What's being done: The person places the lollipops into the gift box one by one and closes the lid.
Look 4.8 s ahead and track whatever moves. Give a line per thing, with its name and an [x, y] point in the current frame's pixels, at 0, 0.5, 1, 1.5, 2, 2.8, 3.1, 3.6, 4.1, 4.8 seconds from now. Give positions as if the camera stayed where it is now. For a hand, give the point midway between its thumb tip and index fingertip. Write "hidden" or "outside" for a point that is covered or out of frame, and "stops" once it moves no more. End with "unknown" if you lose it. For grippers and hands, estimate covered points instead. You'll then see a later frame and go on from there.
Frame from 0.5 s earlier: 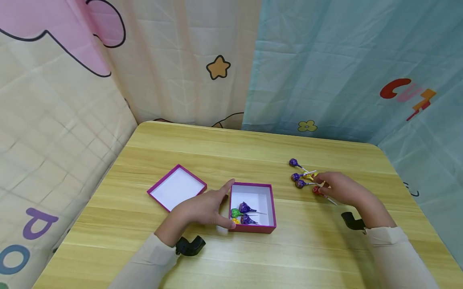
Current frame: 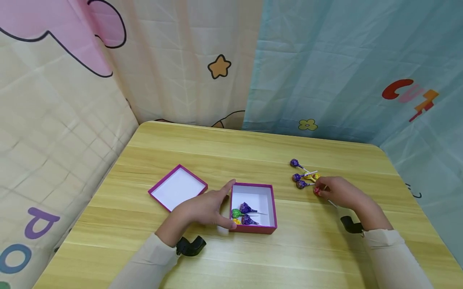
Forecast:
red lollipop: [318, 192] [316, 191] [314, 190] [299, 185] [282, 182] [262, 190] [256, 194] [248, 198] [243, 200] [239, 199]
right hand: [316, 193] [314, 192] [311, 191] [297, 187] [281, 185] [259, 194] [254, 197] [245, 203] [240, 202] [236, 203]

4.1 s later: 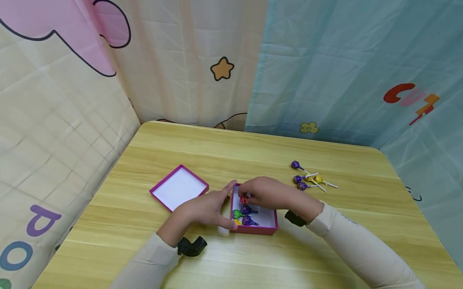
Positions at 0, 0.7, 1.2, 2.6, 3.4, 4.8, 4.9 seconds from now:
right hand: [241, 203] [237, 203] [237, 203] [239, 208] [249, 193] [301, 185] [301, 186]

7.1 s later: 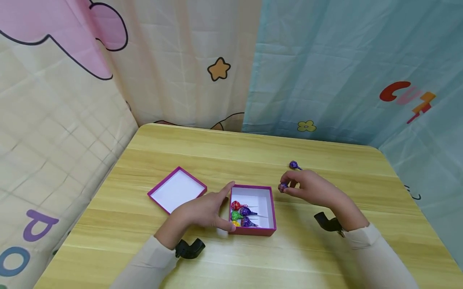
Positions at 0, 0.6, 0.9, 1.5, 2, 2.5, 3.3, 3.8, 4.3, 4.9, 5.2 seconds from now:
purple lollipop: [283, 187] [267, 188] [259, 190] [248, 195] [244, 200] [243, 201] [244, 199] [244, 200] [243, 199] [241, 199] [239, 198]
right hand: [281, 191] [266, 192] [256, 194] [244, 199] [242, 204] [241, 204] [245, 202] [243, 204] [242, 206] [241, 209] [239, 208]

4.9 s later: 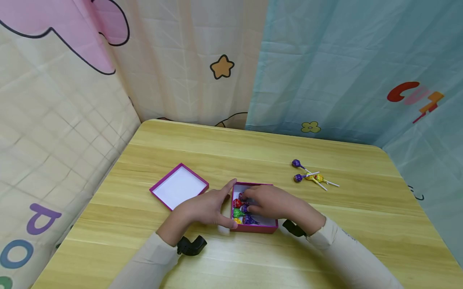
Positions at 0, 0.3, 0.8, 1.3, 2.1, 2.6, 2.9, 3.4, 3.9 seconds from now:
right hand: [243, 207] [241, 206] [238, 206] [243, 212] [243, 207] [254, 192] [269, 181] [287, 175] [297, 178]

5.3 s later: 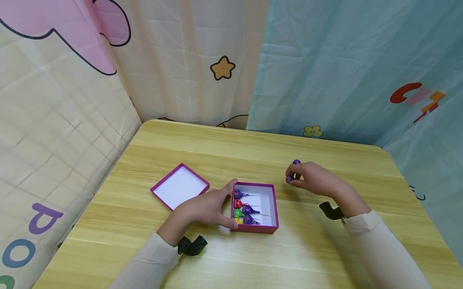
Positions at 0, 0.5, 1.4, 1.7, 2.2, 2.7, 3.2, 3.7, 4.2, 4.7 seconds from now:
purple lollipop: [290, 179] [282, 182] [258, 189] [251, 192] [245, 196] stops
right hand: [287, 184] [280, 186] [256, 193] [248, 196] [242, 200] [243, 203] [243, 203] [245, 196] [265, 172] [285, 162]

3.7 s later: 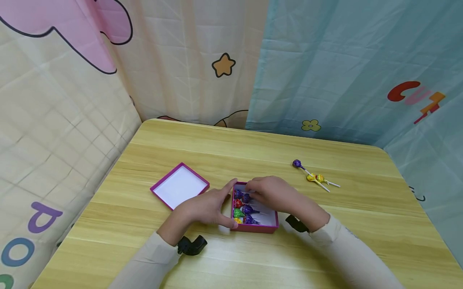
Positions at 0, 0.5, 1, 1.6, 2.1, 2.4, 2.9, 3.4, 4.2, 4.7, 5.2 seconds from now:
purple lollipop: [297, 164] [297, 164] [297, 164] [297, 163] [297, 164] [294, 165] [283, 165] [275, 173] [262, 192] [251, 205] [245, 214]
right hand: [246, 196] [266, 172] [286, 161] [294, 162] [294, 164] [292, 165] [282, 166] [272, 174] [258, 193] [249, 205] [241, 217]

